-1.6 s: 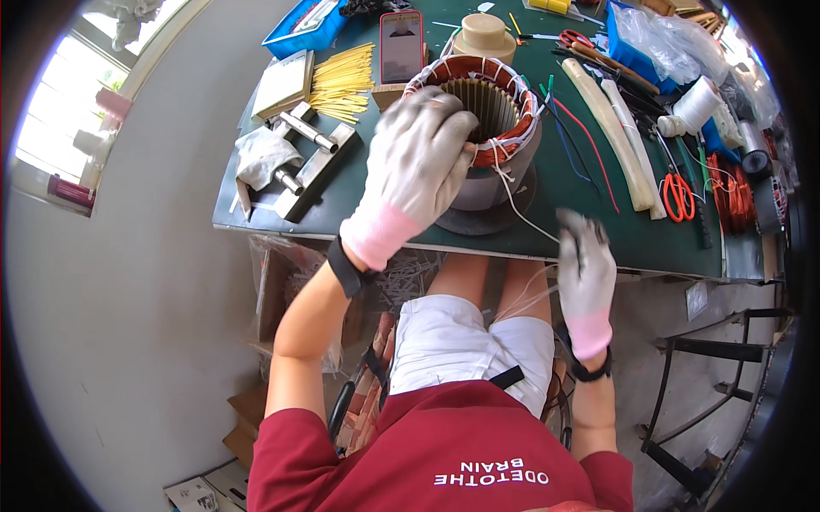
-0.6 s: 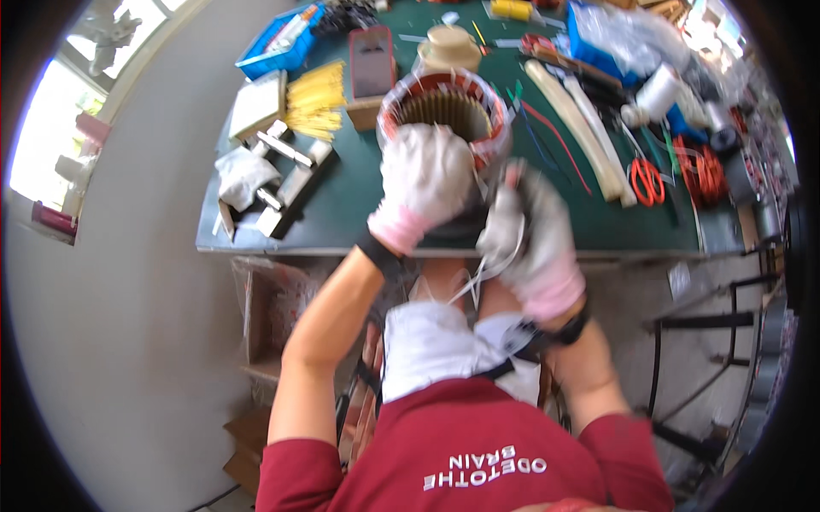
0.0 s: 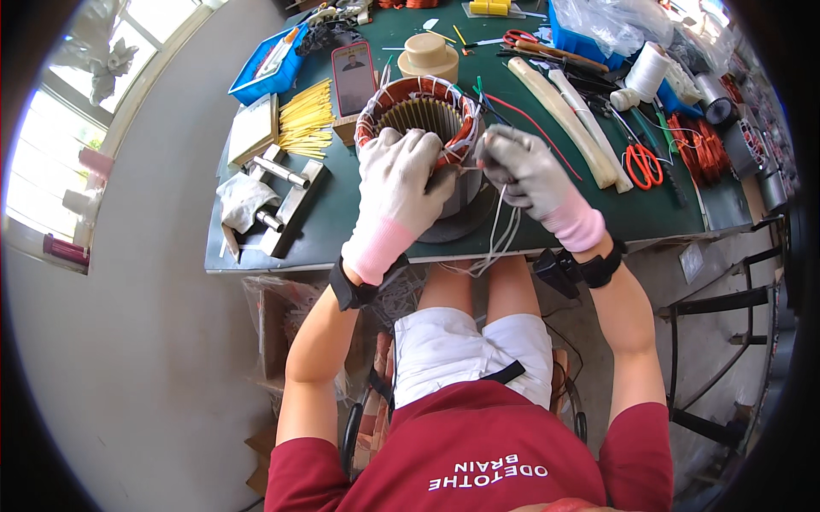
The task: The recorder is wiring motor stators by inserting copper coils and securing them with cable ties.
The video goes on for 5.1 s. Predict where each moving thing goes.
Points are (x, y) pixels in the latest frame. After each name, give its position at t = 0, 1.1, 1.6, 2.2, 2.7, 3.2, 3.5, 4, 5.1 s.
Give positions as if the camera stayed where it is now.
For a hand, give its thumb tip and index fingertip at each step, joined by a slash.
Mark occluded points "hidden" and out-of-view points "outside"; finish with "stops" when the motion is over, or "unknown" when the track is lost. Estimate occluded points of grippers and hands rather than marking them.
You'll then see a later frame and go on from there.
motor stator with copper windings: (423, 141) (428, 147) (431, 139) (411, 139) (419, 140) (406, 153) (404, 155) (399, 156) (423, 145)
white binding string: (500, 237) (484, 265) (495, 264) (492, 254) stops
red lighter: hidden hidden hidden hidden (573, 87) (619, 141) (482, 191) (471, 185) (481, 183)
left hand: (447, 173)/(437, 157) (411, 186)/(416, 154) (437, 193)/(431, 163) (419, 166)/(433, 152) (438, 195)/(447, 148) (399, 174)/(433, 136) (396, 176)/(434, 135) (404, 191)/(431, 135) (444, 198)/(445, 145)
right hand: (486, 144)/(481, 166) (635, 251)/(648, 244) (628, 257)/(646, 243) (575, 102)/(576, 92) (581, 93)/(589, 87) (628, 131)/(624, 107) (476, 201)/(489, 183) (463, 195)/(478, 178) (466, 190)/(485, 177)

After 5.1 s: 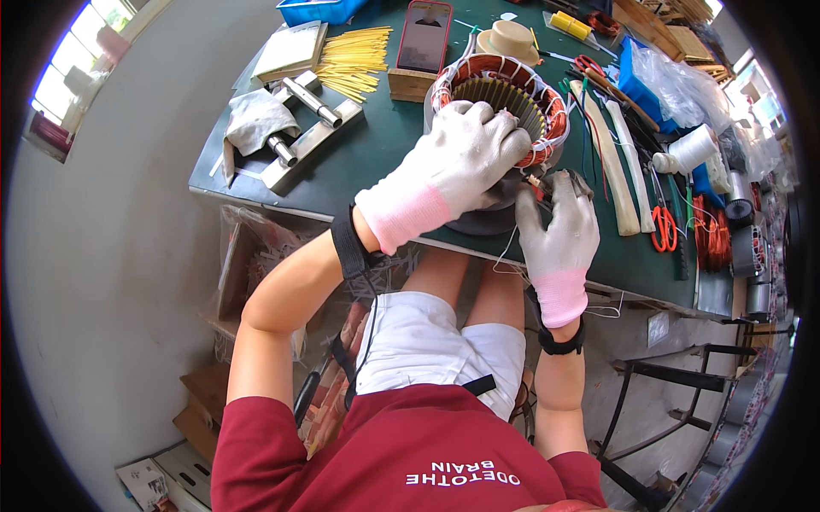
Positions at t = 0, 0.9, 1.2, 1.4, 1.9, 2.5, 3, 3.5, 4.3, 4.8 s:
red lighter: (539, 191) (560, 163) (559, 202) (548, 179) (560, 202) (561, 202) (552, 190) (575, 200) (568, 215) (560, 226)
left hand: (495, 191)/(523, 140) (518, 175)/(530, 142) (521, 180)/(535, 138) (521, 178)/(532, 143) (518, 178)/(529, 141) (517, 182)/(529, 140) (517, 180)/(530, 140) (519, 182)/(531, 142) (508, 162)/(513, 147) (504, 163)/(520, 138)
right hand: (523, 192)/(544, 187) (543, 174)/(562, 167) (556, 209)/(570, 201) (545, 196)/(556, 189) (537, 194)/(567, 201) (542, 193)/(566, 200) (542, 187)/(557, 194) (592, 175)/(566, 196) (589, 188)/(562, 222) (583, 210)/(548, 214)

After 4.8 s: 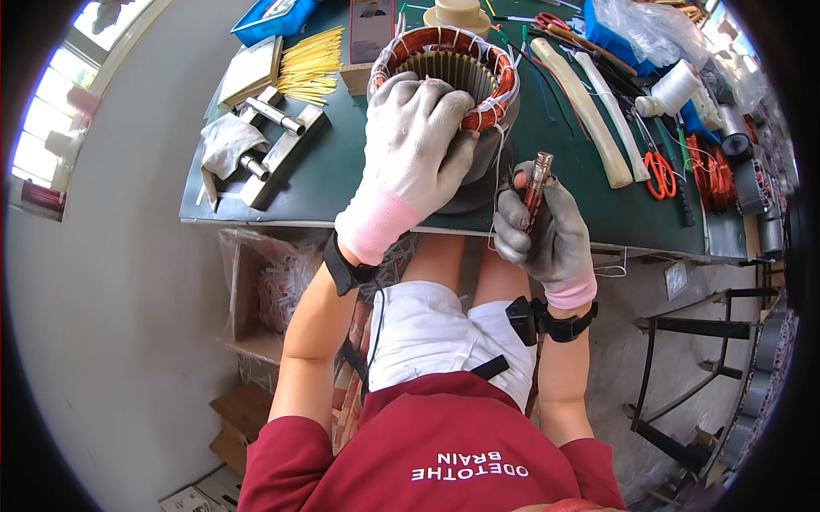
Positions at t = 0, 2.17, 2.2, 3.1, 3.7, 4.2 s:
red lighter: (536, 188) (619, 283) (618, 283) (596, 274) (543, 266) (548, 271)
gray workbench drawer: hidden (412, 306) (413, 306) (397, 324) stops
left hand: (461, 134)/(471, 104) (388, 325)/(399, 327) (393, 323)/(404, 325) (427, 291)/(427, 283) (489, 255)/(490, 244) (498, 220)/(495, 210)
right hand: (558, 166)/(519, 177) (635, 269)/(615, 302) (634, 269)/(614, 302) (606, 259)/(590, 292) (560, 249)/(535, 267) (552, 267)/(539, 258)

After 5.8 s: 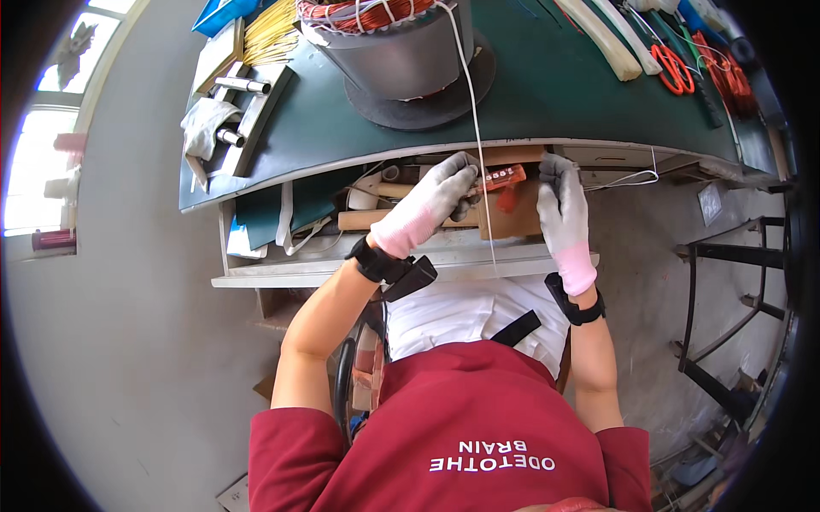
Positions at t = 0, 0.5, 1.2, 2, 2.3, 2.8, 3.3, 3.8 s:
motor stator with copper windings: (391, 36) (391, 36) (391, 36) (391, 36) (391, 36) (404, 11) stops
white binding string: (480, 154) (480, 154) (471, 151) (446, 141) stops
red lighter: hidden (549, 167) (597, 170) (572, 129) (511, 55) (463, 27) stops
gray workbench drawer: (400, 271) (400, 271) (405, 271) (397, 187) (391, 181) stops
left hand: (476, 168)/(484, 174) (445, 287)/(470, 270) (469, 308)/(477, 300) (439, 279)/(447, 263) (367, 180)/(355, 158) (424, 75)/outside (424, 60)/(403, 6) (424, 60)/(406, 5)
right hand: (550, 189)/(547, 159) (549, 186)/(548, 168) (608, 146)/(587, 192) (579, 110)/(564, 132) (490, 68)/(511, 57) (458, 48)/(465, 26) (454, 44)/(464, 28) (453, 39)/(464, 27)

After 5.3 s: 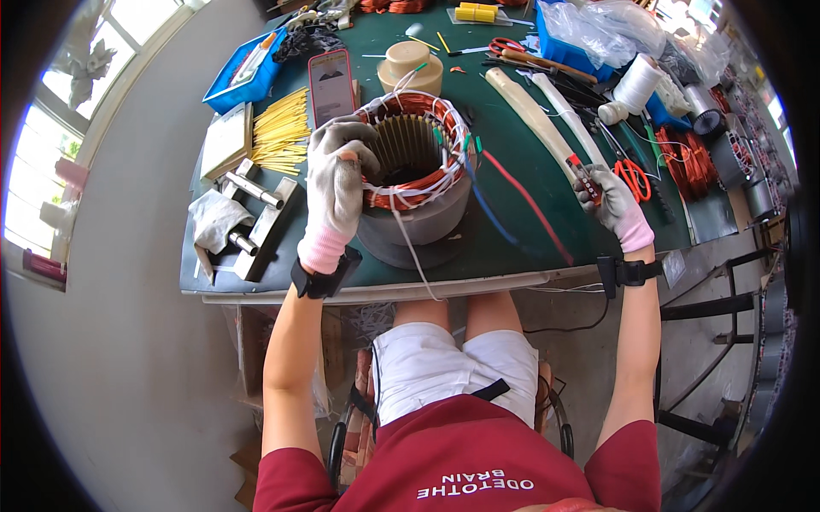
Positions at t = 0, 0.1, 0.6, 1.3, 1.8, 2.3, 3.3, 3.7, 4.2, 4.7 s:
red lighter: (583, 178) (579, 174) (569, 141) stops
left hand: (365, 159)/(376, 171) (353, 159)/(368, 157) (355, 152)/(372, 151) (424, 183)/(417, 171) (422, 176)/(447, 162) (411, 214)/(410, 207) (410, 227)/(430, 212) (420, 225)/(411, 221) (416, 204)/(408, 173) (438, 201)/(428, 189)
right hand: (592, 169)/(582, 170) (586, 161)/(576, 162) (571, 161)/(574, 138) (529, 202)/(519, 182) (467, 233)/(475, 199) (491, 202)/(501, 179) (469, 225)/(457, 209) (507, 146)/(506, 144) (483, 127)/(476, 121) (485, 119)/(489, 111)

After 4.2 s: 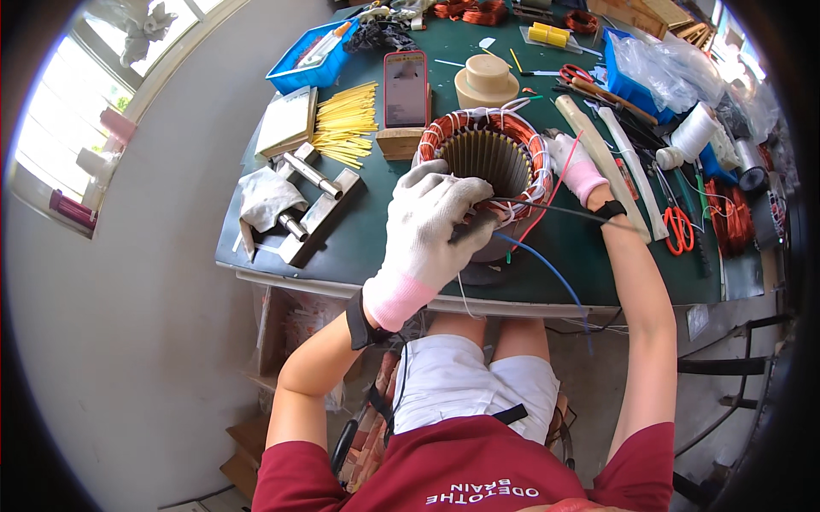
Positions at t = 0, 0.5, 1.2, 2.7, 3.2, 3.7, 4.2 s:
short black insulating sleeve: hidden hidden (637, 294) (473, 206) (478, 206) (491, 213) (501, 200)
left hand: (487, 220)/(487, 189) (507, 221)/(503, 207) (537, 338)/(554, 312) (454, 215)/(454, 208) (446, 215)/(451, 208) (468, 221)/(468, 214) (475, 217)/(472, 194)
right hand: (546, 152)/(540, 145) (549, 145)/(553, 137) (641, 282)/(642, 270) (522, 206)/(517, 195) (518, 207)/(515, 195) (581, 261)/(584, 247) (567, 167)/(562, 155)

